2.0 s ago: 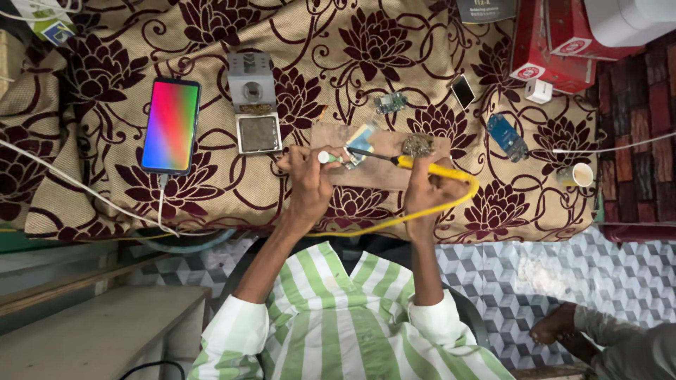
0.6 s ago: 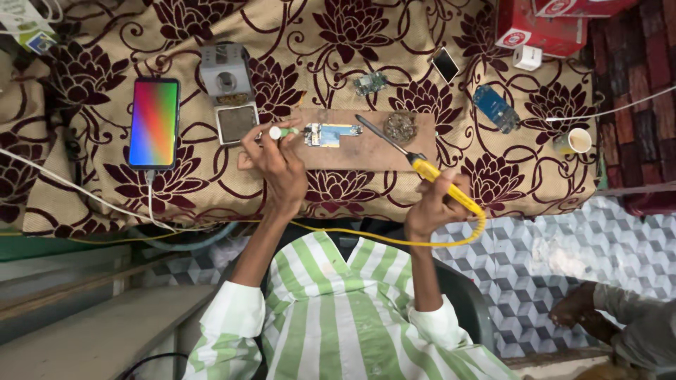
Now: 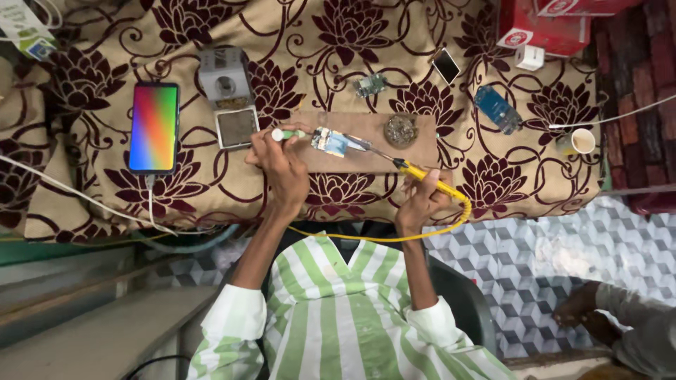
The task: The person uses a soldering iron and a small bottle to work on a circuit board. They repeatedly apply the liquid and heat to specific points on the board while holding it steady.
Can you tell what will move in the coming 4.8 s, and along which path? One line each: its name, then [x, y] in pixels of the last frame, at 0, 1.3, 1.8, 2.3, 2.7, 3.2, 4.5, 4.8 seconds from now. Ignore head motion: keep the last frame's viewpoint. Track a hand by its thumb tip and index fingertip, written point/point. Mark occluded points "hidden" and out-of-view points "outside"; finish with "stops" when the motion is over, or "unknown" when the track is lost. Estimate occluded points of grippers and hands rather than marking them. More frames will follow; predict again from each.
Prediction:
yellow soldering iron: [410, 169] [403, 160] [416, 166] [445, 168] [443, 169] [443, 174] [439, 173] [437, 175]
small green bottle with white cap: [285, 134] [303, 140] [292, 138] [289, 136] [316, 146] [285, 138] [295, 141] [304, 144]
left hand: [289, 136]/[292, 130] [299, 152]/[308, 135] [297, 144]/[304, 135] [291, 142]/[288, 134] [312, 151]/[322, 146] [291, 139]/[294, 138] [296, 154]/[302, 141] [299, 153]/[308, 143]
right hand: [438, 169]/[425, 173] [425, 161]/[418, 161] [444, 169]/[433, 168] [479, 173]/[465, 173] [475, 178]/[464, 176] [478, 180]/[466, 178] [467, 170]/[457, 172] [468, 168]/[450, 172]

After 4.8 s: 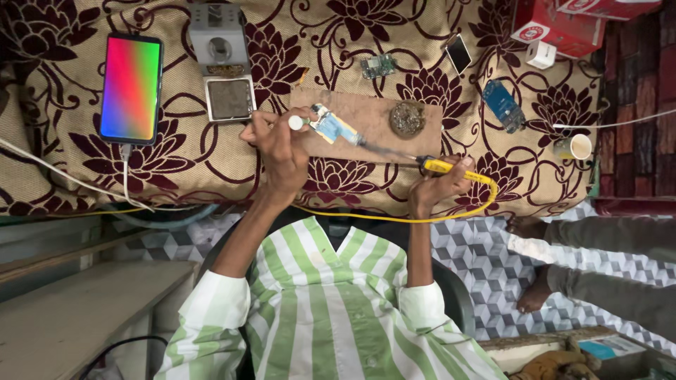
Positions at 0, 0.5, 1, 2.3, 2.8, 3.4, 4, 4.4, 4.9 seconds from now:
yellow soldering iron: [435, 166] [444, 164] [442, 161] [445, 164] [444, 163] [442, 163] [437, 151] [430, 132] [430, 141]
small green bottle with white cap: [300, 122] [288, 112] [291, 114] [298, 119] [298, 116] [302, 122] [312, 126] [314, 125] [302, 116]
left hand: [293, 132]/[305, 121] [290, 122]/[298, 113] [297, 120]/[302, 117] [305, 121]/[307, 117] [303, 121]/[306, 117] [304, 122]/[309, 116] [313, 124]/[316, 116] [315, 125]/[318, 117] [308, 120]/[308, 116]
right hand: [469, 161]/[449, 164] [485, 172]/[458, 167] [482, 166]/[454, 163] [481, 167]/[456, 164] [484, 168]/[457, 164] [478, 165]/[458, 163] [473, 144]/[453, 157] [458, 116]/[451, 134] [456, 133]/[448, 147]

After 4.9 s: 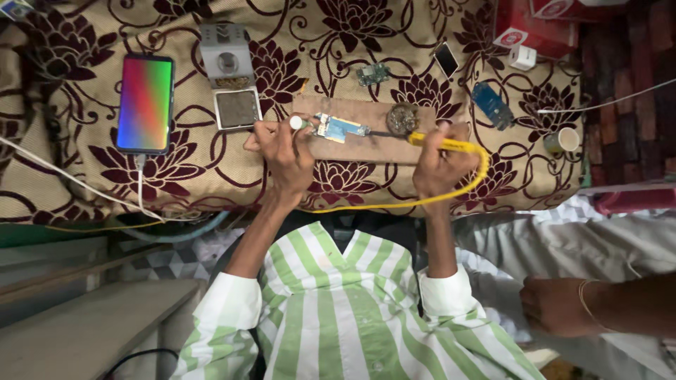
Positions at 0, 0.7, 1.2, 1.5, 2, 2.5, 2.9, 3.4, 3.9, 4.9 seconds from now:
yellow soldering iron: [420, 138] [443, 146] [462, 158] [440, 159] [437, 158] [438, 158] [435, 155] [450, 156] [450, 140] [436, 152]
small green bottle with white cap: [300, 123] [281, 121] [284, 123] [285, 121] [286, 121] [289, 121] [291, 121] [294, 120] [297, 119] [304, 123]
left hand: [306, 127]/[306, 123] [291, 124]/[294, 123] [292, 127]/[295, 127] [294, 125]/[296, 124] [294, 128]/[297, 124] [296, 124]/[299, 122] [294, 127]/[300, 122] [297, 125]/[300, 120] [301, 124]/[303, 123] [305, 129]/[308, 122]
right hand: [444, 129]/[439, 143] [477, 152]/[459, 151] [502, 161]/[477, 158] [477, 162]/[454, 160] [475, 160]/[453, 157] [473, 159]/[451, 157] [473, 154]/[452, 157] [494, 160]/[470, 160] [489, 142]/[471, 145] [473, 153]/[457, 154]

